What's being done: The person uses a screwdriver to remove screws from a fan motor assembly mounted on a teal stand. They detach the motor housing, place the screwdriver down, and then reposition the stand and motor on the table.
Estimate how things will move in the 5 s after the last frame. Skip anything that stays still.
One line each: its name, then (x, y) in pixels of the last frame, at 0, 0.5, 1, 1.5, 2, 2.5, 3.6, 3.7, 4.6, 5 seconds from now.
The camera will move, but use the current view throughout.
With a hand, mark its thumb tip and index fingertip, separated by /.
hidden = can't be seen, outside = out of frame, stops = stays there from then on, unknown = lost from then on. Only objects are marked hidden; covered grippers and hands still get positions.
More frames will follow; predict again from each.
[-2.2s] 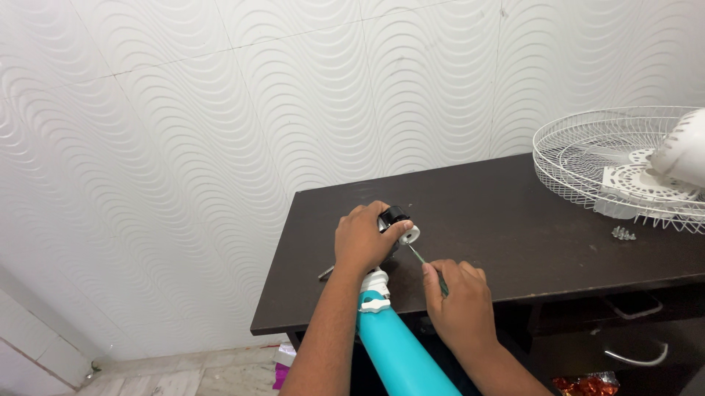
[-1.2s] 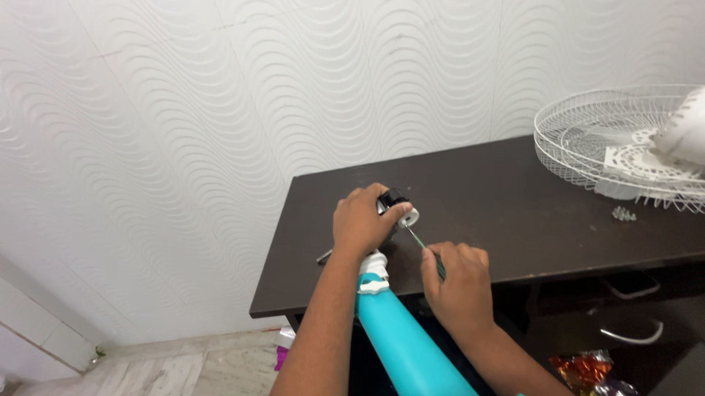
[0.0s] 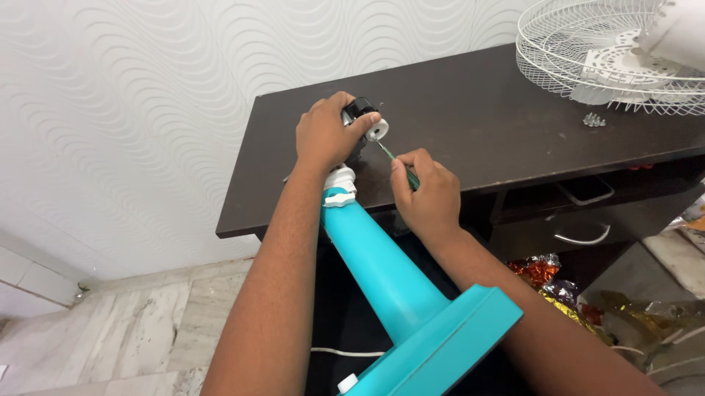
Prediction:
green-handled screwdriver: (402, 168) (404, 167) (404, 172) (403, 171) (398, 170) (390, 179) (396, 161) (399, 162) (392, 164) (392, 164)
teal fan stand with motor: (355, 231) (355, 235) (354, 240) (355, 240) (351, 241) (350, 234) (352, 236) (351, 235) (335, 235) (335, 239)
left hand: (378, 117)/(355, 116) (378, 119)/(355, 116) (377, 123)/(354, 120) (377, 126)/(355, 123) (375, 126)/(354, 122) (377, 127)/(355, 122) (379, 128)/(355, 122) (378, 128)/(355, 123) (368, 129)/(348, 129) (369, 130)/(349, 130)
right hand: (394, 163)/(399, 166) (396, 167)/(401, 167) (394, 168)/(395, 158) (396, 176)/(397, 164) (396, 172)/(398, 164) (384, 184)/(387, 180) (383, 158)/(393, 161) (389, 157)/(398, 160) (517, 157)/(515, 151) (518, 162)/(540, 131)

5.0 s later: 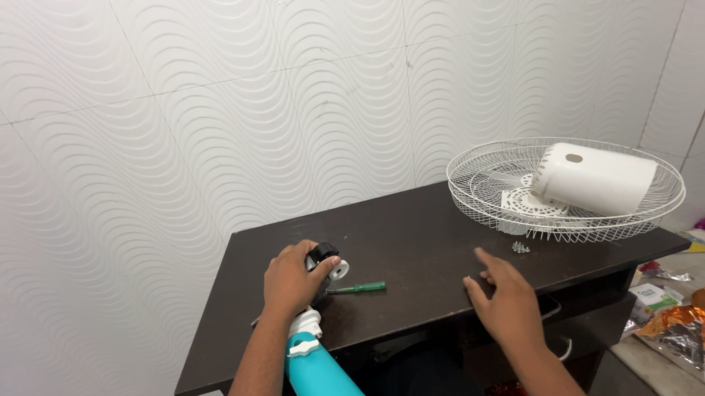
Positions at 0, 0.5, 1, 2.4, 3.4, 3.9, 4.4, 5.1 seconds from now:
small metal screw: hidden (470, 279) (484, 269) hidden hidden hidden hidden hidden
right hand: (467, 281)/(479, 254) (454, 316)/(451, 298) (464, 292)/(472, 276) (503, 272)/(505, 256) (491, 268)/(502, 250) (470, 284)/(469, 290) (413, 322)/(408, 323) (326, 261)/(346, 257)

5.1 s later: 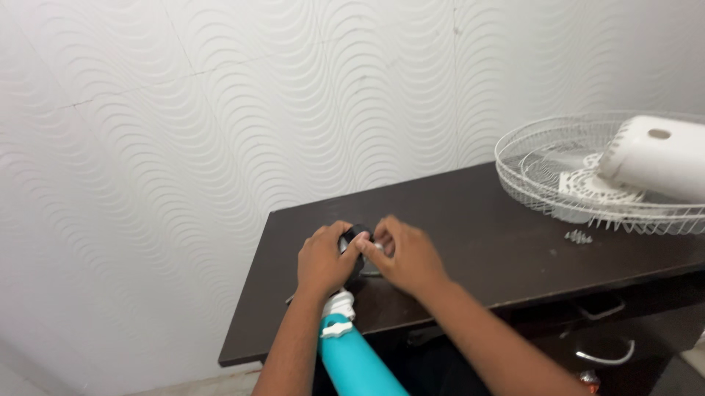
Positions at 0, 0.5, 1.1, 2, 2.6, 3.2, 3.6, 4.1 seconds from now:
green-handled screwdriver: (372, 275) (372, 275) (372, 275) (372, 275) (372, 275) (372, 275) (400, 239) (415, 231)
teal fan stand with motor: (347, 353) (348, 355) (351, 360) (349, 351) (355, 348) (353, 341) (348, 327) (346, 323)
round white plastic gear: (377, 246) (378, 254) (411, 250) (471, 217) stops
left hand: (365, 237)/(351, 235) (355, 230)/(352, 232) (358, 231)/(354, 234) (356, 228)/(353, 230) (361, 225)/(357, 227) (355, 226)/(358, 226) (354, 234)/(358, 232) (353, 232)/(357, 232)
right hand: (359, 247)/(379, 243) (365, 260)/(380, 252) (402, 254)/(418, 244) (432, 276)/(402, 263) (408, 297)/(397, 281) (403, 274)/(402, 252) (411, 251)/(417, 254) (417, 245)/(406, 236)

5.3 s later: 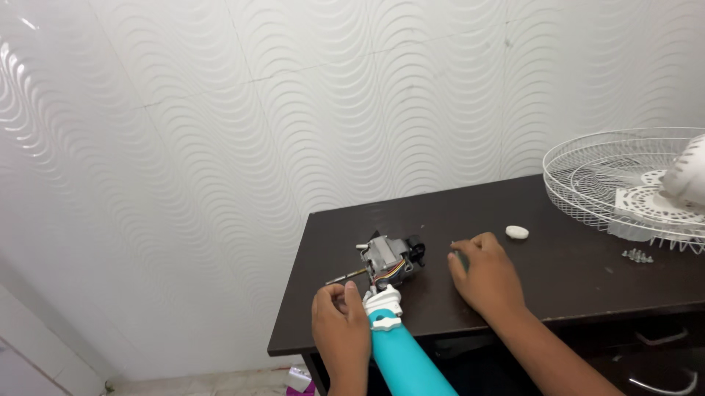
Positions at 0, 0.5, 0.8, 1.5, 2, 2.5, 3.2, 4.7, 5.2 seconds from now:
teal fan stand with motor: (394, 348) (402, 364) (395, 350) (378, 229) (395, 228) (396, 228) (393, 230) (388, 240) (389, 241)
white wing knob: (386, 323) (386, 323) (386, 323) (386, 323) (386, 323) (386, 323) (386, 323) (389, 210) (380, 210)
left hand: (351, 285)/(344, 294) (407, 324)/(373, 315) (413, 330)/(393, 315) (408, 200)/(371, 136) (409, 218)/(387, 156) (405, 180)/(395, 168) (386, 151)/(406, 163) (383, 163)/(400, 163) (392, 170)/(392, 168)
right hand: (451, 255)/(454, 245) (415, 263)/(440, 232) (400, 256)/(412, 240) (448, 72)/outside (432, 117)/(474, 77) (425, 126)/(472, 81) (433, 160)/(468, 148) (420, 189)/(389, 236) (390, 239)/(390, 226)

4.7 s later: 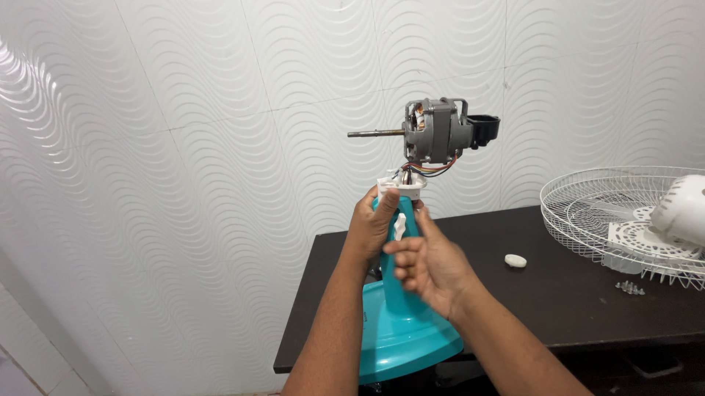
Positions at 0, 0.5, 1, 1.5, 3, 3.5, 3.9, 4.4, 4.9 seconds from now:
black cover with white pin: hidden hidden hidden (510, 261) (581, 270) stops
left hand: (395, 186)/(409, 187) (402, 192)/(402, 191) (390, 194)/(400, 188) (390, 191)/(398, 185) (384, 190)/(395, 188) (357, 185)/(387, 196) (361, 182)/(389, 189) stops
right hand: (426, 211)/(396, 253) (395, 258)/(395, 246) (397, 262)/(396, 256) (515, 257)/(521, 250) (542, 282)/(555, 269) (393, 247)/(409, 241) (414, 218)/(401, 208) (392, 228)/(397, 215) (388, 231)/(402, 229)

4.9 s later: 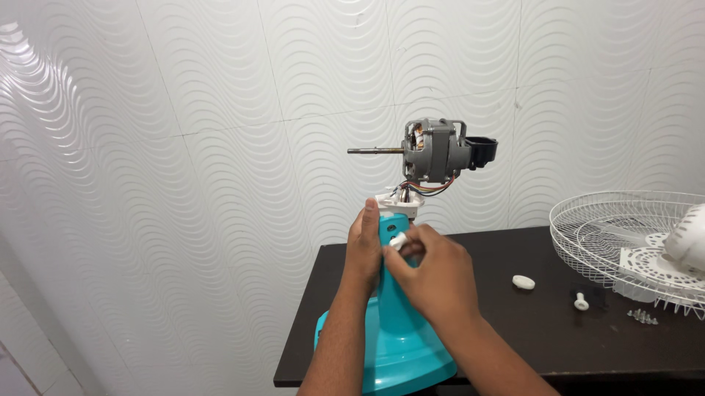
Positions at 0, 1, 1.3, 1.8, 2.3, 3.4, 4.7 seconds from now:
teal fan stand with motor: (391, 277) (390, 268) (398, 269) (390, 265) (399, 263) (388, 270) (393, 270)
right hand: (390, 249)/(404, 248) (417, 246)/(402, 261) (449, 223)/(427, 216) (385, 277)/(398, 236) (398, 281)/(389, 269) (389, 290)/(377, 286) (413, 273)/(409, 240)

